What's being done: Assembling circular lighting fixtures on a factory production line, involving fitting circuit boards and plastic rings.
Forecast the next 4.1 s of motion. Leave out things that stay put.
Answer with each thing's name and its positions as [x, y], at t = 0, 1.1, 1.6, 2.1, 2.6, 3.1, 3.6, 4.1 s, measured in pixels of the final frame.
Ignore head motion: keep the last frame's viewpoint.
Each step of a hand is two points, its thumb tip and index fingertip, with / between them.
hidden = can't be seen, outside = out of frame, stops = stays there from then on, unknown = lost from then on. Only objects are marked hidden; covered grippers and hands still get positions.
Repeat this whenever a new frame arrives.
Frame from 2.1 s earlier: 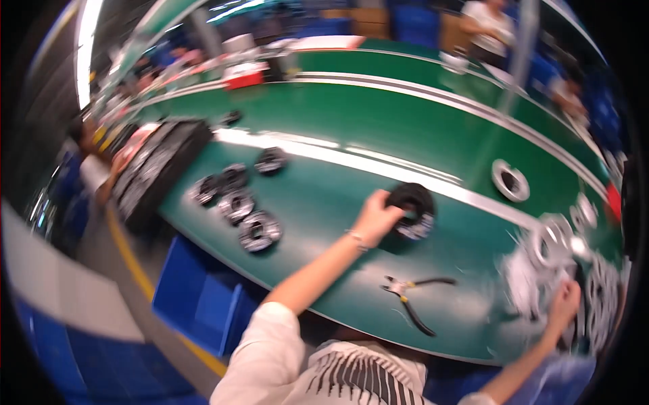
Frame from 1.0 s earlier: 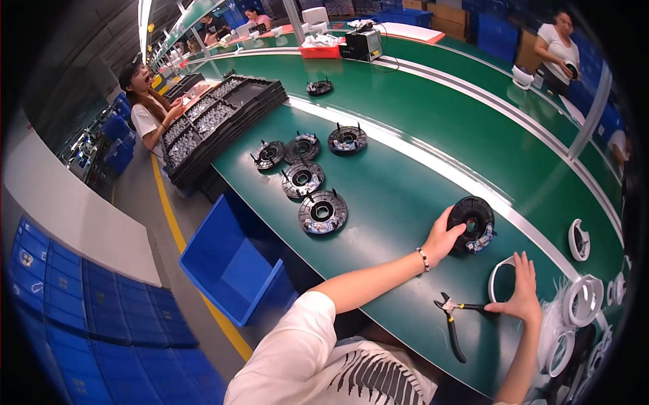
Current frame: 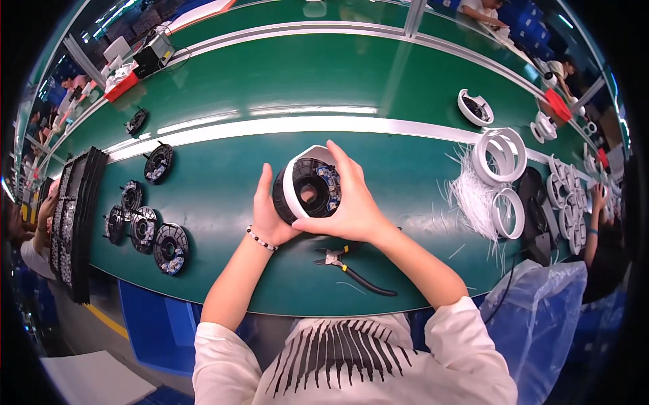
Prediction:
black disc with circuit board: [310, 189] [297, 189] [300, 193] [291, 199] [296, 194] [299, 194] [299, 193] [377, 99]
white plastic ring: [312, 184] [303, 190] [299, 194] [290, 200] [295, 193] [298, 193] [298, 189] [381, 99]
left hand: [268, 164]/[314, 163] [270, 173]/[302, 161] [272, 172]/[308, 162] [266, 167]/[307, 163] [270, 170]/[310, 164] [278, 177]/[312, 167] [269, 170]/[306, 164] [276, 160]/[316, 163]
right hand: [301, 225]/[335, 144] [313, 233]/[314, 155] [322, 230]/[303, 157] [315, 235]/[306, 159] [305, 233]/[320, 156] [301, 237]/[325, 154] [311, 235]/[301, 175] [381, 121]/[378, 115]

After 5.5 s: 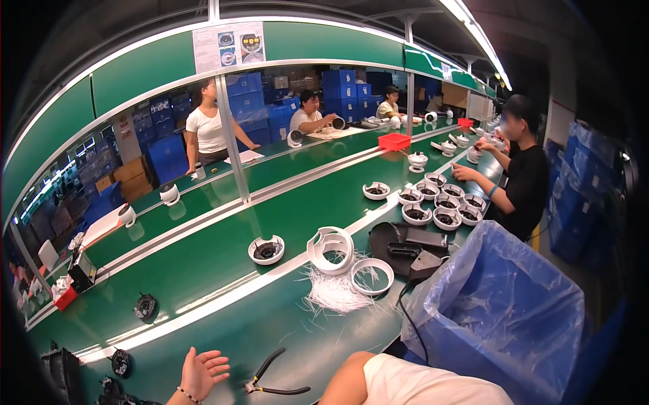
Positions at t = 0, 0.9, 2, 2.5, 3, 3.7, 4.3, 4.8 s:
black disc with circuit board: [145, 306] [145, 306] [174, 297] [187, 307] [209, 325] [234, 333] [231, 344] [248, 347]
white plastic ring: [371, 276] [371, 276] [276, 319] [255, 330] [259, 331] [248, 330] [246, 340] [247, 346]
left hand: [190, 346]/[216, 355] [209, 322]/[224, 324] [169, 296]/[158, 288] [183, 312]/[180, 309] [209, 332]/[191, 327] [220, 342]/[235, 324] [214, 344]/[226, 323] [216, 345]/[247, 333]
right hand: outside [335, 305]/[329, 291] [292, 343]/[288, 339] [263, 353]/[241, 318] [272, 352]/[243, 310] [246, 354]/[251, 303] [254, 370]/[245, 313] [256, 377]/[244, 317]

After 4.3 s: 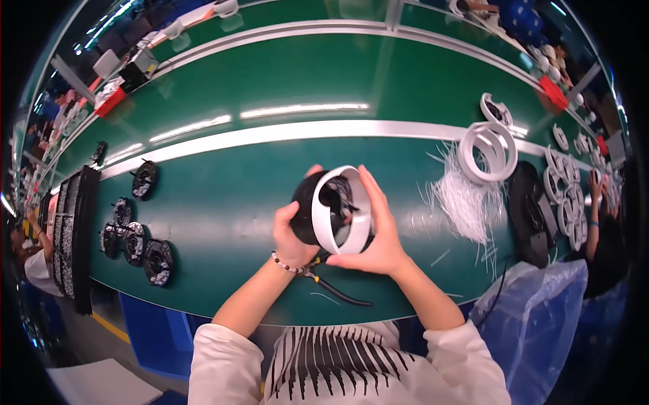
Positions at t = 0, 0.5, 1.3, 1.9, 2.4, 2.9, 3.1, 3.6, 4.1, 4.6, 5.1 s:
black disc with circuit board: [319, 208] [347, 222] [314, 226] [329, 222] [334, 231] [335, 233] [340, 230] [422, 238] [465, 158] [485, 147] [445, 121]
white plastic ring: [343, 211] [347, 221] [374, 204] [334, 220] [335, 234] [335, 233] [339, 231] [419, 241] [455, 157] [476, 148] [440, 120]
left hand: [295, 201]/[323, 169] [297, 204]/[346, 197] [319, 245]/[337, 170] [300, 191]/[341, 189] [293, 191]/[355, 198] [300, 186]/[350, 203] [307, 212]/[340, 204] [330, 228]/[359, 196] [359, 116]/[379, 131] [382, 108]/[392, 124] [350, 91]/[363, 98]
right hand: [332, 261]/[366, 174] [330, 272]/[367, 184] [387, 248]/[390, 166] [326, 267]/[352, 190] [322, 273]/[350, 198] [326, 275]/[342, 194] [324, 273]/[341, 195] [337, 260]/[370, 181] [495, 175]/[516, 167] [474, 177]/[493, 158] [477, 176]/[488, 162]

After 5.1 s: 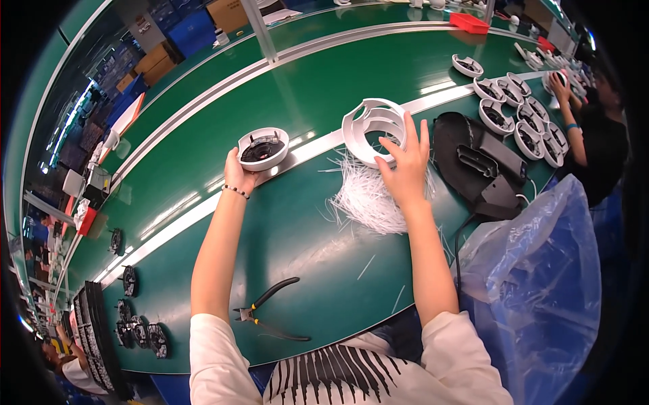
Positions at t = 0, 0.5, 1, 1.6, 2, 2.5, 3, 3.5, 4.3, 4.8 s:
black disc with circuit board: [264, 150] [322, 170] [318, 160] [257, 132] [214, 170] stops
white plastic ring: [264, 150] [323, 173] [319, 160] [258, 132] [215, 169] stops
black disc with circuit board: [158, 340] [158, 340] [158, 340] [158, 340] [158, 340] [162, 335] [173, 330] [175, 257] [239, 251] [224, 270]
white plastic ring: [376, 131] [376, 131] [376, 131] [386, 127] [370, 113] [266, 187] [252, 239] [256, 237] [232, 252] [224, 270]
left hand: [235, 147]/[254, 144] [286, 150]/[301, 141] [281, 140]/[299, 142] [258, 117]/[244, 131] [169, 210]/[158, 206] [157, 339]/[146, 342] [166, 325]/[167, 325] [167, 268]/[170, 262] [224, 258]/[242, 240] [203, 256]/[246, 239]
right hand: [381, 161]/[383, 141] [362, 160]/[349, 145] [360, 161]/[374, 136] [389, 159]/[386, 154] [375, 151]/[374, 145] [298, 224]/[297, 216] [279, 260]/[284, 252] [268, 260]/[260, 202] [248, 284]/[258, 212] [244, 304]/[243, 233]

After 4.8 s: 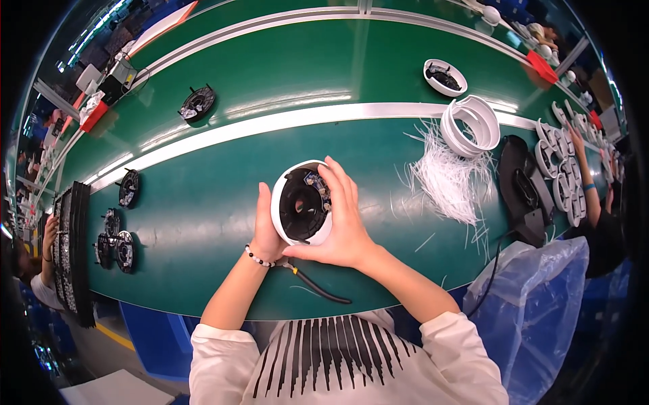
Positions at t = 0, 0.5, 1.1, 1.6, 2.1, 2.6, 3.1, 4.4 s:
black disc with circuit board: [303, 204] [303, 206] [295, 204] [338, 187] [351, 82] [428, 78] stops
white plastic ring: [304, 204] [303, 207] [295, 206] [332, 183] [351, 83] [418, 79] stops
black disc with circuit board: [198, 104] [198, 104] [198, 104] [198, 104] [198, 104] [198, 104] [198, 104] [319, 97]
white plastic ring: [472, 125] [472, 125] [472, 125] [472, 125] [472, 125] [497, 112] [541, 150] [324, 206]
left hand: [256, 179]/[311, 175] [252, 177]/[310, 175] [254, 207]/[307, 182] [271, 161]/[308, 154] [321, 70]/[338, 73] [411, 176]/[424, 167] [416, 294]/[441, 255] [300, 117]/[300, 109]
right hand: [291, 249]/[326, 166] [294, 254]/[323, 162] [288, 251]/[334, 159] [301, 224]/[349, 145] [452, 145]/[457, 136] [475, 128]/[480, 124] [536, 130]/[549, 129] [326, 248]/[325, 237]

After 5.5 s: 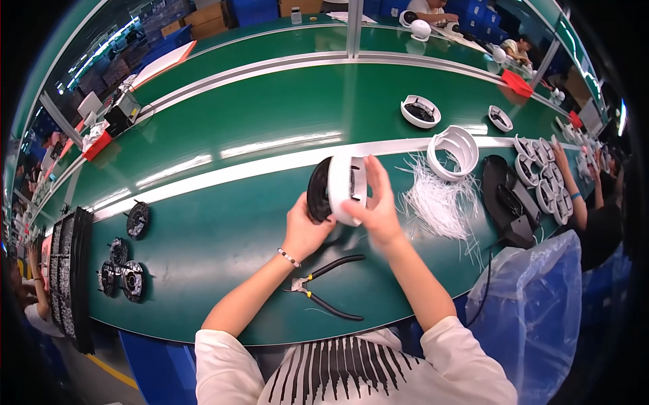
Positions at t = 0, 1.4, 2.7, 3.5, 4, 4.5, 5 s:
black disc with circuit board: [324, 189] [323, 218] [356, 169] [329, 122] stops
white plastic ring: [348, 189] [323, 217] [357, 173] [331, 121] stops
black disc with circuit board: [137, 220] [137, 220] [137, 220] [137, 220] [137, 220] [144, 218] [244, 184]
white plastic ring: [452, 153] [452, 153] [452, 153] [459, 159] [457, 156] [355, 163] [332, 206]
left hand: [337, 214]/[324, 192] [286, 186]/[332, 190] [328, 146]/[356, 161] [308, 112]/[290, 113] [152, 161]/[135, 165] [140, 216]/[129, 214] [231, 186]/[231, 179]
right hand: [341, 202]/[372, 157] [326, 256]/[327, 187] [372, 199]/[373, 178] [445, 181]/[450, 172] [449, 163]/[454, 167] [357, 193]/[363, 190] [325, 239]/[330, 177]

